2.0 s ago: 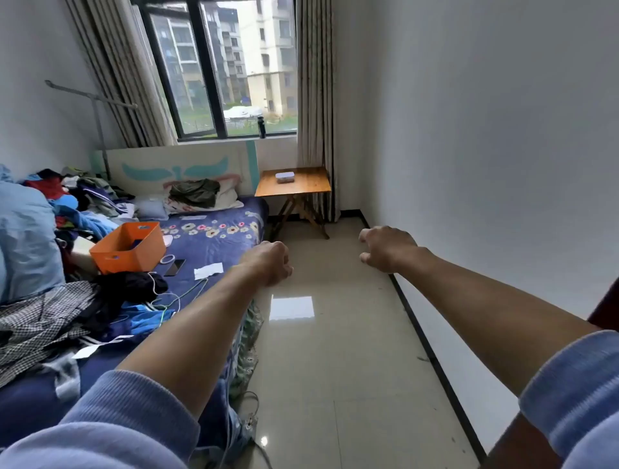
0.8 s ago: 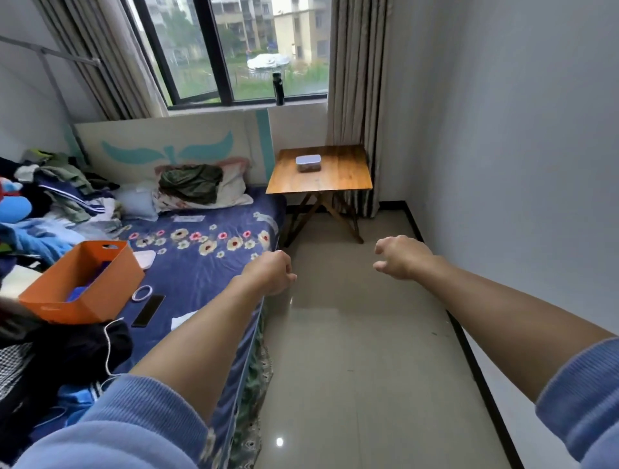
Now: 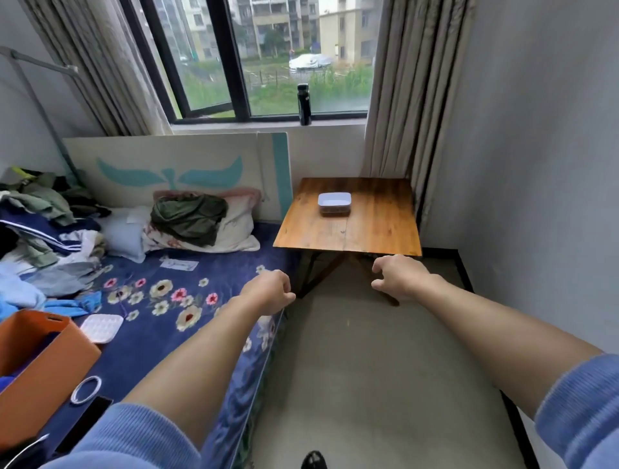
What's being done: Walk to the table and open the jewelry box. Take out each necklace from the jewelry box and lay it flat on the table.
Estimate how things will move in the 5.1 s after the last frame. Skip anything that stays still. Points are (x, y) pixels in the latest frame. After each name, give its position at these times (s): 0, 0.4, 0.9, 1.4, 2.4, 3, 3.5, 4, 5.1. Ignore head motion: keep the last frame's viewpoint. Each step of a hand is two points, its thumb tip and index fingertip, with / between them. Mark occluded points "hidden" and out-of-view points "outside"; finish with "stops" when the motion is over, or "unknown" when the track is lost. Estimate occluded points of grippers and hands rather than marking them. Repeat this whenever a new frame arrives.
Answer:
clear jewelry box with white lid: (335, 203) (335, 203) (335, 203) (335, 203) (334, 200) (334, 189) (334, 195) stops
left hand: (293, 292)/(287, 296) (294, 221)/(290, 224) (310, 202)/(307, 205) (311, 196)/(309, 198) (322, 200)/(320, 201) (315, 188)/(318, 188) (319, 203)/(319, 205) (319, 204)/(318, 207) (318, 198)/(318, 199)
right hand: (372, 281)/(373, 269) (350, 218)/(354, 213) (348, 202)/(351, 201) (344, 197)/(348, 198) (346, 202)/(350, 205) (347, 183)/(352, 184) (346, 185)/(348, 184) (336, 193)/(336, 195) (339, 198)/(339, 198)

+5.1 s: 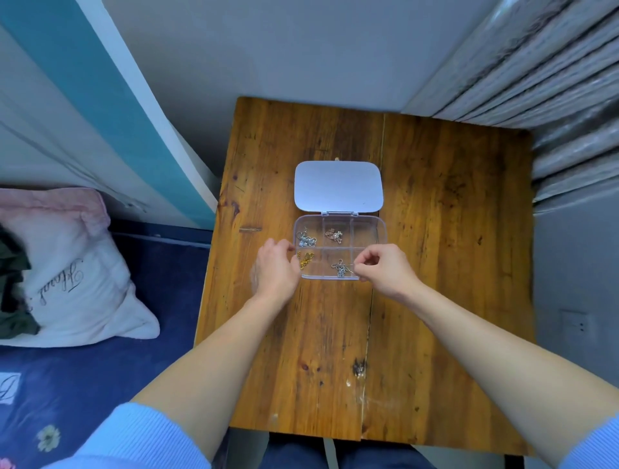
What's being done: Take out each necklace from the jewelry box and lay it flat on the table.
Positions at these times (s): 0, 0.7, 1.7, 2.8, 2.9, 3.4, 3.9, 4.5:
silver necklace with round pendant: (342, 268) (351, 268) (377, 274) (241, 315) (240, 314) (230, 317) (236, 322) (236, 322)
gold necklace with red pendant: (306, 259) (306, 259) (306, 259) (306, 259) (306, 259) (306, 259) (311, 261) (317, 264)
left hand: (294, 253)/(291, 247) (343, 281)/(343, 265) (354, 269)/(343, 279) (251, 258)/(254, 257) (252, 260)/(255, 260) (259, 245)/(253, 243) (292, 223)/(284, 234) (288, 228)/(294, 230)
right hand: (359, 271)/(358, 273) (371, 267)/(366, 262) (398, 279)/(398, 277) (237, 368)/(238, 374) (236, 368)/(235, 376) (284, 307)/(287, 317) (299, 250)/(312, 250) (346, 271)/(342, 275)

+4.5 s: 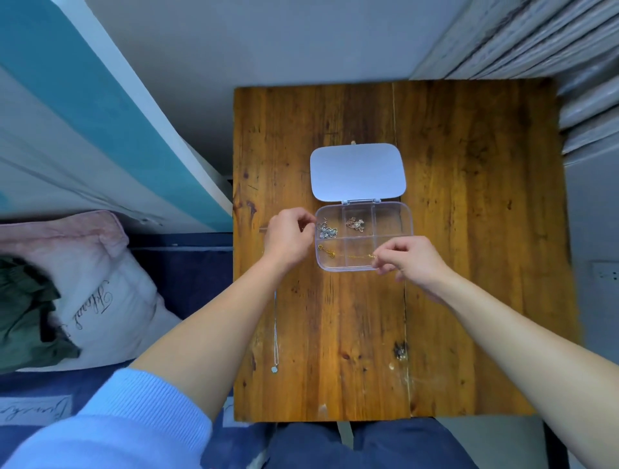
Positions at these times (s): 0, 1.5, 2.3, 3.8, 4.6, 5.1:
gold necklace with red pendant: (346, 255) (317, 308) (309, 323) (310, 328) stops
silver necklace with oval pendant: (327, 231) (327, 231) (327, 231) (334, 233) (388, 224) (351, 250)
left hand: (311, 222)/(317, 224) (289, 265)/(290, 261) (301, 263)/(302, 263) (318, 258)/(314, 261) (363, 222)/(354, 239) (289, 220)/(289, 243)
right hand: (378, 259)/(374, 263) (350, 360)/(349, 365) (309, 377)/(318, 384) (352, 227)/(352, 226) (404, 227)/(402, 227) (404, 257)/(406, 258)

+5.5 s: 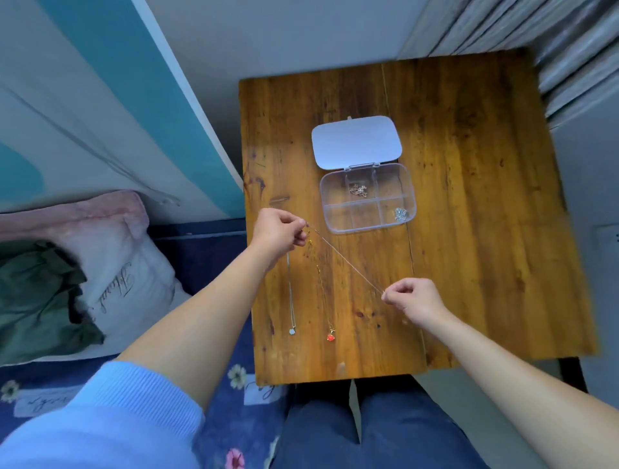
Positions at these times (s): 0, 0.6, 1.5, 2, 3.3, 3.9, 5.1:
silver necklace with oval pendant: (346, 260) (354, 291) (373, 277) stops
rose-gold necklace with small pendant: (358, 190) (358, 190) (358, 188) (359, 188) (404, 186) (376, 208) (378, 292)
left hand: (301, 220)/(306, 227) (338, 240)/(334, 244) (325, 217)/(327, 221) (326, 215)/(327, 221) (391, 194)/(389, 198) (337, 187)/(347, 199) (372, 237)/(364, 235)
right hand: (385, 299)/(384, 302) (360, 345)/(364, 351) (366, 184)/(368, 183) (369, 181)/(364, 184) (423, 168)/(418, 171) (426, 225)/(423, 229) (394, 305)/(405, 313)

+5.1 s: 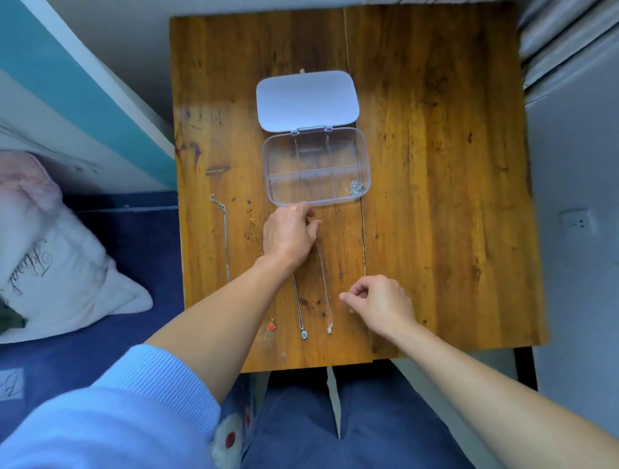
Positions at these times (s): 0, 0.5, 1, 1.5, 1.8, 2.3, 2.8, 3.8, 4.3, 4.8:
thin silver chain necklace: (357, 188) (357, 189) (358, 190) (358, 191) (352, 181) (374, 169) (393, 178) (392, 258) (406, 266) (392, 284)
left hand: (318, 217)/(311, 214) (291, 198)/(287, 200) (292, 198)/(286, 202) (291, 198)/(285, 203) (291, 198)/(285, 199) (354, 170)/(355, 168) (363, 181)/(365, 180) (377, 242)/(375, 238) (364, 236)/(362, 242) (348, 223)/(350, 218)
right hand: (338, 293)/(349, 302) (364, 186)/(353, 192) (360, 197)/(355, 195) (354, 200)/(356, 199) (355, 178)/(356, 176) (393, 175)/(386, 172) (404, 186)/(394, 184) (394, 257)/(400, 250) (417, 281)/(422, 287) (388, 323)/(385, 324)

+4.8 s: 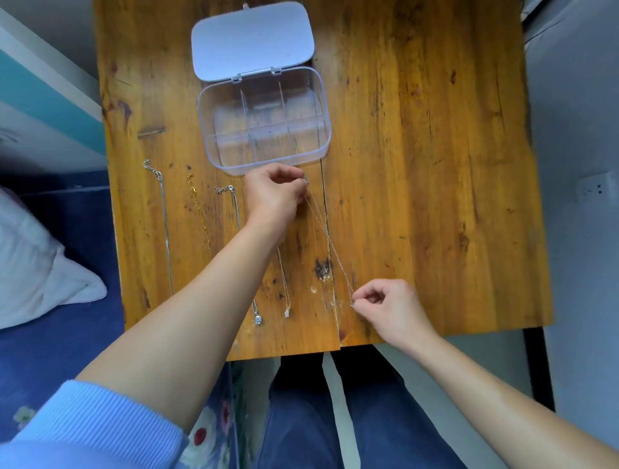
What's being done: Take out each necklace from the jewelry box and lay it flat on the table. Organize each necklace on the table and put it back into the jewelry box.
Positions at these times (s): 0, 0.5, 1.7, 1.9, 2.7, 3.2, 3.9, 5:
gold necklace with red pendant: (205, 227) (205, 227) (205, 227) (205, 227) (205, 227) (205, 227) (239, 248) (247, 130)
rose-gold necklace with small pendant: (282, 271) (282, 271) (287, 252) (280, 250) (238, 95) (237, 125) (237, 129) hidden
thin silver chain necklace: (331, 247) (334, 258) (216, 220) stops
left hand: (302, 185)/(303, 178) (305, 183)/(308, 178) (217, 223)/(206, 232) (220, 206)/(211, 218) (212, 150)/(209, 158) (211, 151)/(211, 157) (216, 257)/(212, 263) (178, 55)/(160, 59)
right hand: (356, 303)/(351, 305) (342, 302)/(349, 312) (272, 245)/(280, 252) (267, 245)/(269, 255) (224, 48)/(215, 50) (225, 89)/(221, 92) (315, 139)/(332, 124) (320, 133)/(330, 132)

